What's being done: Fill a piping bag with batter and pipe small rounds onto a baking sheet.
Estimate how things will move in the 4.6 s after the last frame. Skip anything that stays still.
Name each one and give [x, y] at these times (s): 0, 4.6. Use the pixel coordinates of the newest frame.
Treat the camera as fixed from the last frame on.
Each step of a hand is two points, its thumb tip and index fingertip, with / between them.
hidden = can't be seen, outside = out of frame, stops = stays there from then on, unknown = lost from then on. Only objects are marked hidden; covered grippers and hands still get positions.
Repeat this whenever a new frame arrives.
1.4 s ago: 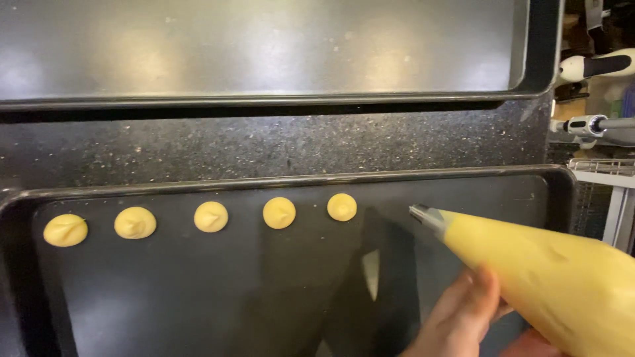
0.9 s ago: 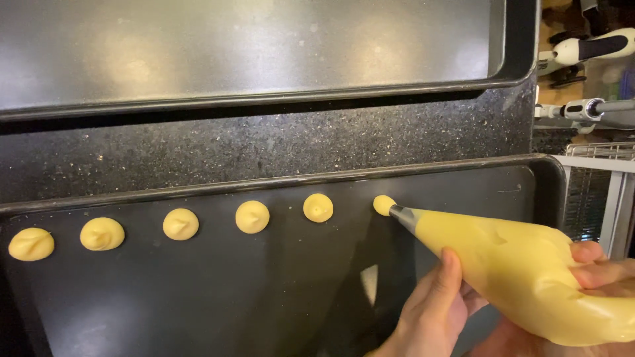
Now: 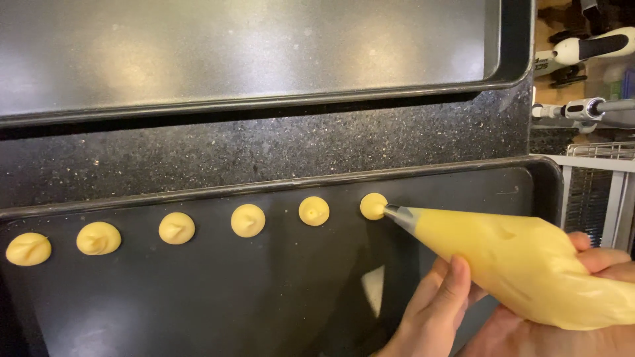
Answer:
piping bag of yellow batter: [511, 260] [260, 332]
left hand: [455, 259]/[493, 234] [194, 335]/[268, 278]
right hand: [616, 283]/[583, 296] outside

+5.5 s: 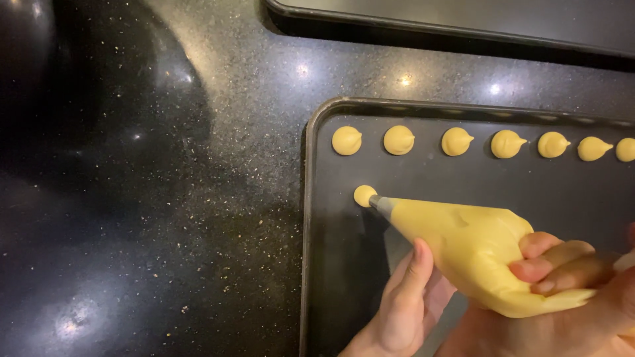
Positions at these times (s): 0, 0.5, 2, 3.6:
piping bag of yellow batter: [476, 248] [476, 241] [521, 248] [525, 247]
left hand: [417, 242]/[465, 222] [427, 248]/[458, 220] [461, 237]/[505, 221] [467, 235]/[509, 223]
right hand: [634, 281]/[593, 247] outside/[585, 264] outside/[603, 287] [585, 314]/[591, 344]

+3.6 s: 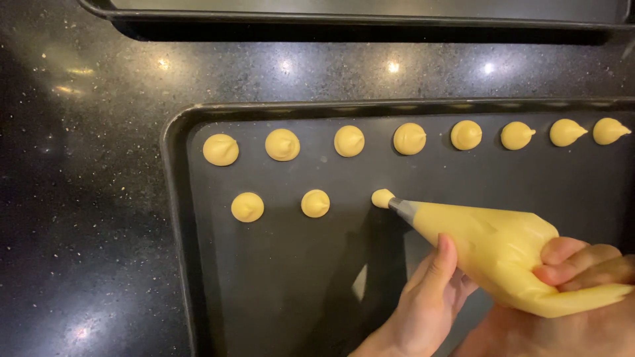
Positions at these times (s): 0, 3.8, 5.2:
piping bag of yellow batter: [501, 252] [545, 265] outside
left hand: [440, 240]/[489, 225] [491, 251]/[535, 242] unknown
right hand: [561, 325]/outside [597, 270]/[622, 301] outside

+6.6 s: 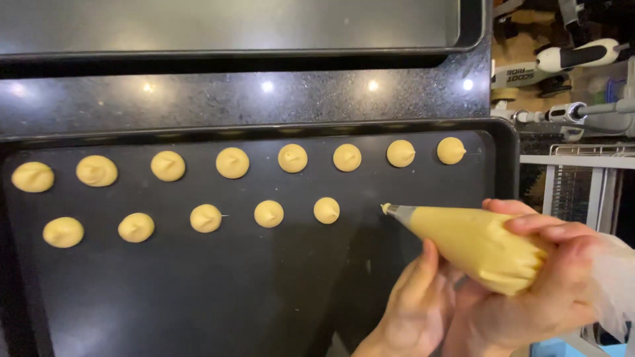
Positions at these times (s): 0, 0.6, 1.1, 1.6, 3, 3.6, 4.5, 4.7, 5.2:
piping bag of yellow batter: [479, 244] [468, 240] [463, 237] [478, 234] [504, 238] [515, 239] [130, 274] [117, 274] [125, 279]
left hand: [423, 241]/[471, 226] [418, 233]/[468, 227] [415, 233]/[463, 226] [438, 238]/[462, 214] [459, 234]/[493, 225] [470, 239]/[495, 223] [113, 274]/[179, 247] [107, 271]/[172, 247] [104, 274]/[170, 254]
right hand: [578, 253]/[539, 246] [556, 260]/[512, 252] [558, 252]/[524, 245] [579, 243]/[541, 233] [620, 253]/[576, 243] outside/[599, 243] [122, 294]/[152, 277] [75, 306]/[125, 289] [100, 315]/[140, 304]

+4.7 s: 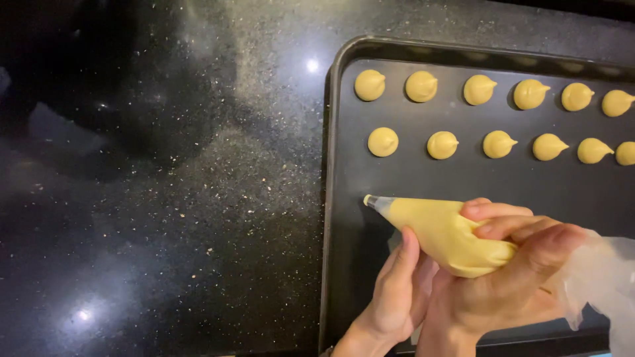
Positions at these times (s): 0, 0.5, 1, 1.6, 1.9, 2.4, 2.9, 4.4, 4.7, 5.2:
piping bag of yellow batter: [449, 234] [448, 240] [462, 232] [486, 241] [476, 233] [482, 229] [479, 227] [509, 232] [506, 238] [525, 243]
left hand: [405, 232]/[452, 216] [404, 234]/[454, 222] [413, 241]/[452, 213] [448, 236]/[488, 220] [440, 226]/[488, 219] [444, 230]/[489, 218] [447, 231]/[486, 213] [478, 234]/[512, 219] [484, 242]/[514, 229] [487, 233]/[530, 238]
right hand: [563, 253]/[499, 247] [562, 265]/[489, 265] [609, 242]/[539, 239] [620, 270]/[546, 260] [601, 258]/[523, 261] [626, 255]/[551, 249] [616, 261]/[547, 247] outside/[588, 253] outside/[580, 263] outside/[592, 265]

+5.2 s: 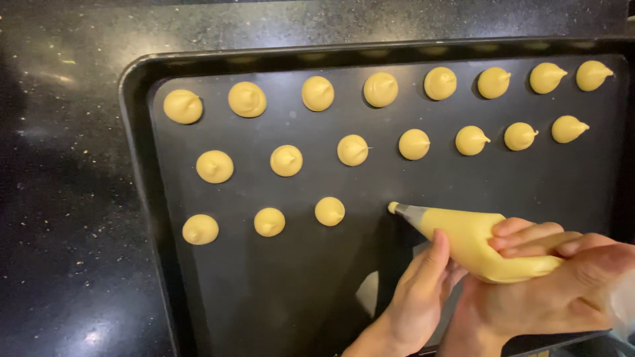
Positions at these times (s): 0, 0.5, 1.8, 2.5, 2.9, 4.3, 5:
piping bag of yellow batter: [476, 243] [479, 249] [502, 252] [492, 244] [527, 264] [523, 258] [587, 244]
left hand: [438, 237]/[485, 235] [440, 245]/[485, 236] [461, 246]/[504, 241] [470, 252]/[497, 237] [504, 257]/[535, 245] [496, 268]/[529, 257] [549, 237]/[583, 237]
right hand: [603, 273]/[546, 260] [620, 278]/[558, 262] outside/[574, 273] [633, 266]/[578, 252] outside/[614, 278] outside/[632, 274] outside

